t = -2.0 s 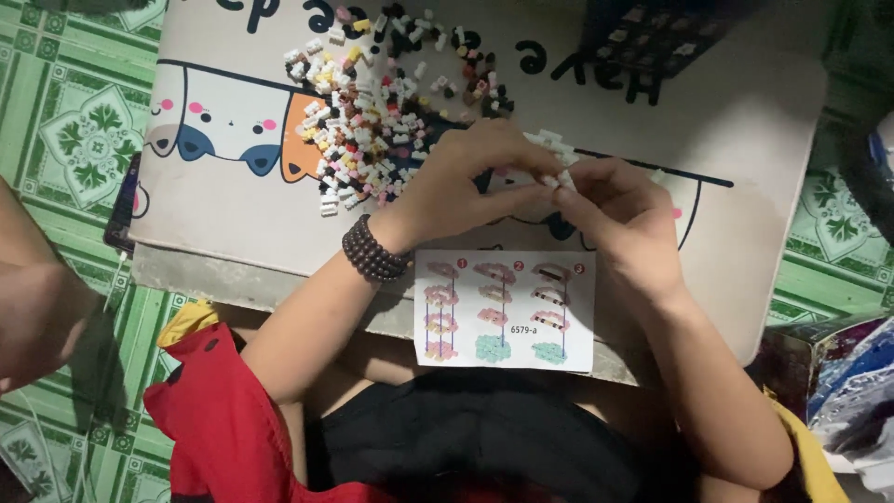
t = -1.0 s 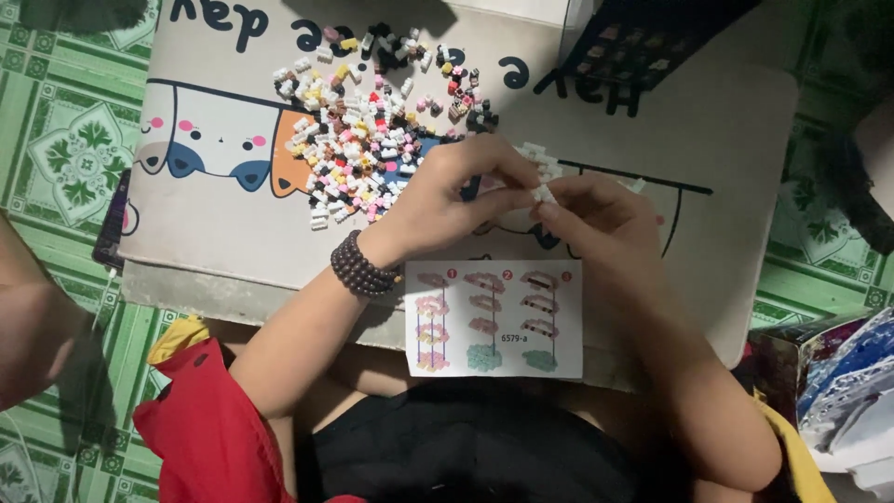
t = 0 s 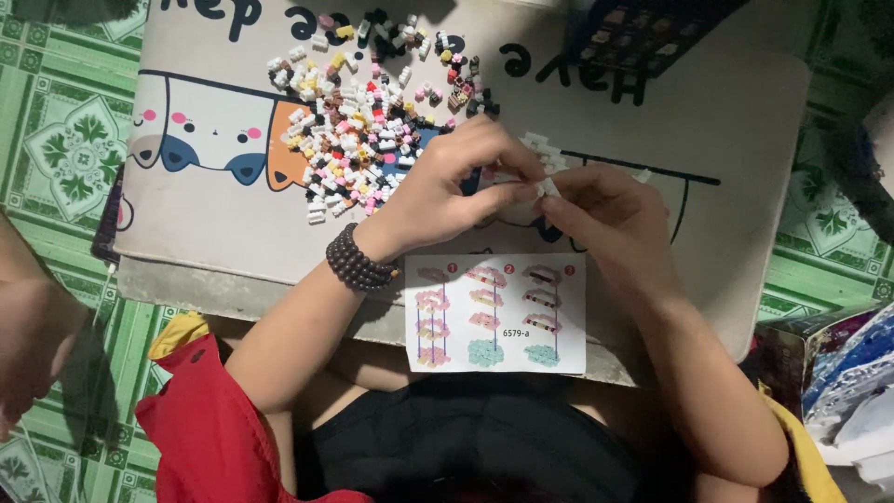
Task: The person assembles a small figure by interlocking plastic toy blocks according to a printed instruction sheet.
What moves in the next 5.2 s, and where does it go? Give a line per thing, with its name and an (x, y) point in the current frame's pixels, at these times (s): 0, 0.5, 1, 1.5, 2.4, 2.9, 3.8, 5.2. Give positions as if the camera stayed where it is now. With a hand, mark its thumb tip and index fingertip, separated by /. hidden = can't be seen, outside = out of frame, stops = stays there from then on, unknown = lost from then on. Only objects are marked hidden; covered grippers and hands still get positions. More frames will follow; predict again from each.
left hand: (540, 192)/(544, 181) (538, 191)/(544, 181) (538, 192)/(544, 182) (544, 201)/(550, 194) (412, 59)/(398, 70) (524, 162)/(535, 146) (537, 176)/(550, 144) (549, 196)/(560, 174)
right hand: (541, 201)/(546, 181) (537, 202)/(541, 179) (538, 212)/(539, 192) (548, 209)/(540, 207) (570, 189)/(564, 183) (567, 189)/(560, 169) (559, 189)/(562, 160) (550, 191)/(562, 164)

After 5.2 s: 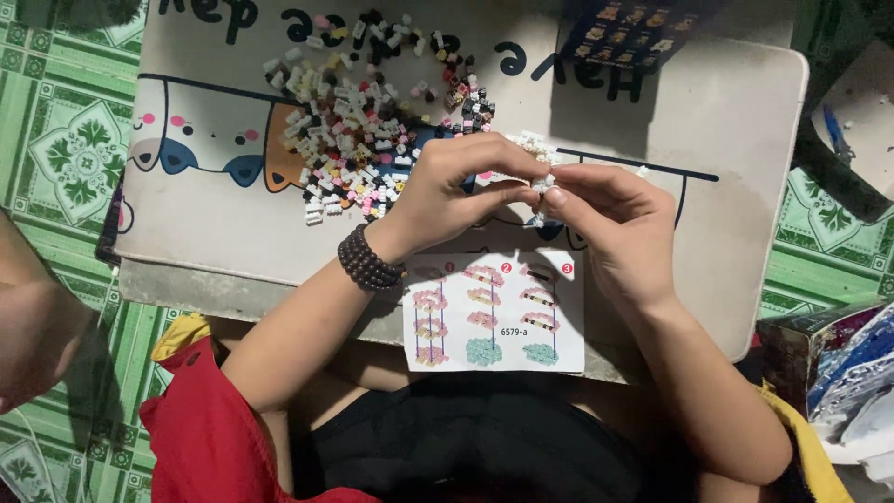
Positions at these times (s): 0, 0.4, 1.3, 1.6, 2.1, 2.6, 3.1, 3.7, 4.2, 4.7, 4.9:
left hand: (542, 192)/(552, 170) (541, 192)/(554, 179) (532, 190)/(549, 176) (533, 190)/(550, 178) (537, 198)/(552, 184) (538, 200)/(552, 182) (535, 196)/(545, 188) (535, 196)/(552, 191) (535, 198)/(548, 193) (530, 201)/(546, 196) (540, 199)/(555, 190)

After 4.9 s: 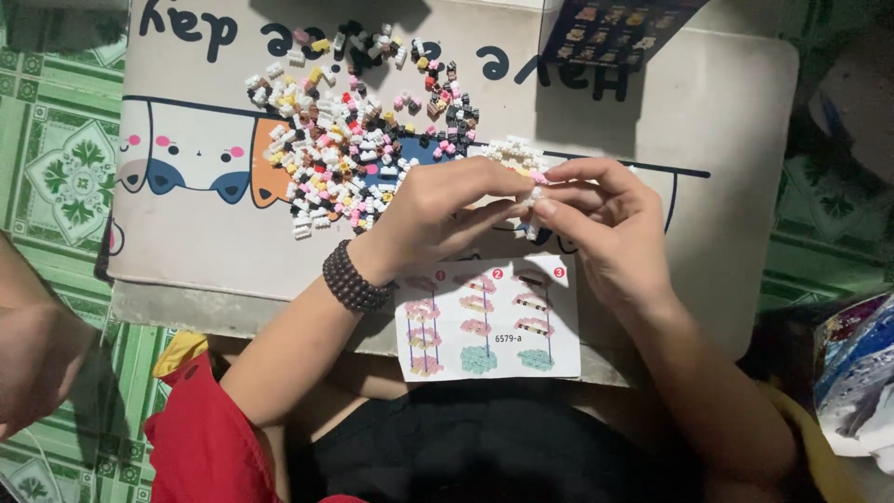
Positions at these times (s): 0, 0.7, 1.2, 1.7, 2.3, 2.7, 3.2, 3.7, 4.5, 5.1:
small white block assembly: (531, 207) (531, 212) (536, 210) (527, 212) (523, 213) (522, 215) (524, 215) (502, 212) (525, 193) (525, 196)
left hand: (526, 206)/(540, 198) (534, 214)/(543, 198) (430, 122)/(449, 110) (381, 84)/(384, 84) (413, 69)/(426, 22) (416, 71)/(426, 59) (483, 157)/(471, 153) (499, 187)/(475, 178) (503, 166)/(516, 161) (525, 194)/(538, 167)
right hand: (531, 206)/(546, 174) (531, 204)/(552, 174) (544, 195)/(536, 181) (531, 206)/(527, 190) (531, 205)/(530, 187) (531, 208)/(527, 190) (531, 202)/(528, 194) (523, 200)/(520, 171) (528, 201)/(517, 182) (537, 197)/(531, 177)

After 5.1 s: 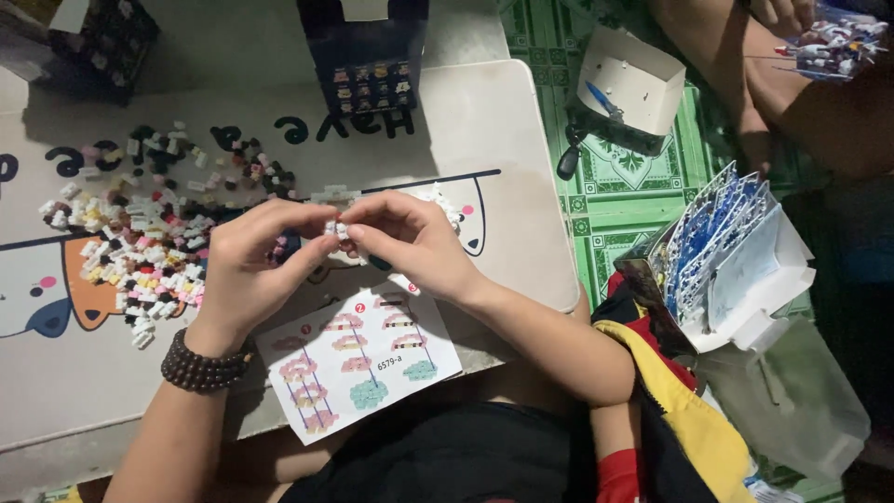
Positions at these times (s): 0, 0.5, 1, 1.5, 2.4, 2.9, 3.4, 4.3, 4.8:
small white block assembly: (339, 233) (350, 239) (354, 233) stops
right hand: (351, 231)/(340, 216) (351, 230)/(345, 207) (355, 227)/(356, 202) (360, 223)/(366, 200) (357, 224)/(365, 205) (364, 222)/(372, 200) stops

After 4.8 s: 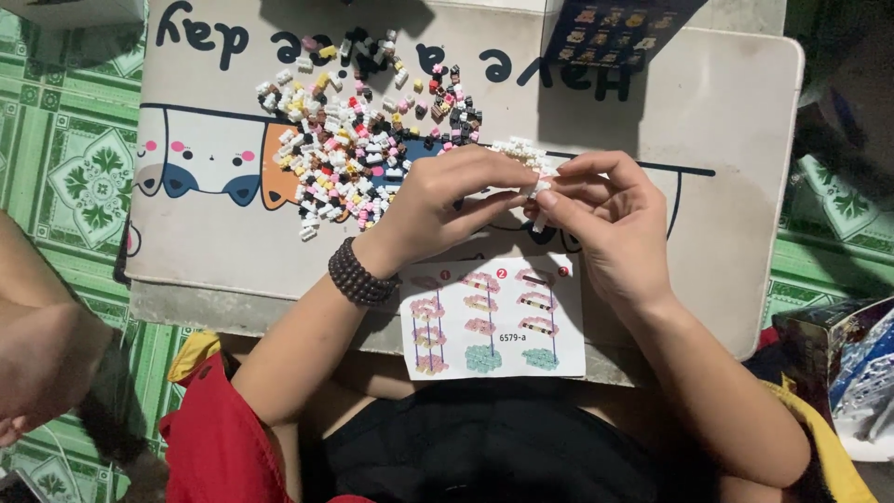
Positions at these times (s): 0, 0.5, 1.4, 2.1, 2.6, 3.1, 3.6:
small white block assembly: (539, 200) (536, 200) (536, 198) (525, 191) (523, 193) (523, 193) (515, 198)
left hand: (525, 198)/(544, 179) (527, 198)/(541, 181) (524, 197)/(538, 183) (526, 197)/(523, 186) (526, 196)/(528, 193) (514, 198)/(507, 189) (515, 201)/(511, 202)
right hand: (542, 194)/(563, 169) (545, 191)/(568, 174) (544, 192)/(573, 172) (525, 201)/(531, 180) (530, 200)/(530, 189) (526, 203)/(550, 147) (518, 206)/(525, 165)

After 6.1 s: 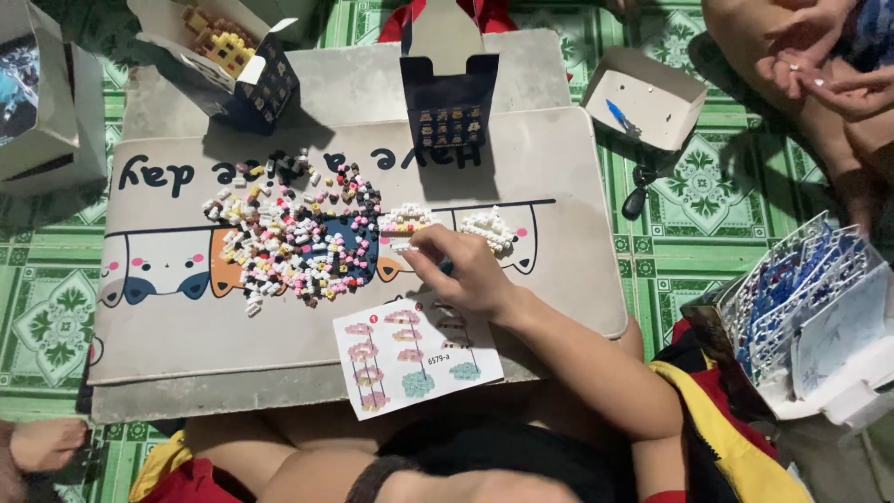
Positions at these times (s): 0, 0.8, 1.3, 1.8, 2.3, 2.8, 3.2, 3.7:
small white block assembly: (402, 247) (412, 216) (419, 220) (412, 234) (407, 244) stops
left hand: outside/(414, 491) (343, 204)/(340, 194) (339, 210)/(340, 203) (343, 211)/(346, 204) (347, 213)/(348, 206) (349, 222)/(356, 213) (349, 222)/(350, 216) (346, 229)/(344, 236)
right hand: (405, 254)/(406, 249) (422, 226)/(411, 207) (431, 221)/(424, 209) (420, 230)/(424, 213) (416, 236)/(413, 227) (419, 234)/(415, 225) (415, 245)/(419, 236) (416, 243)/(417, 222)

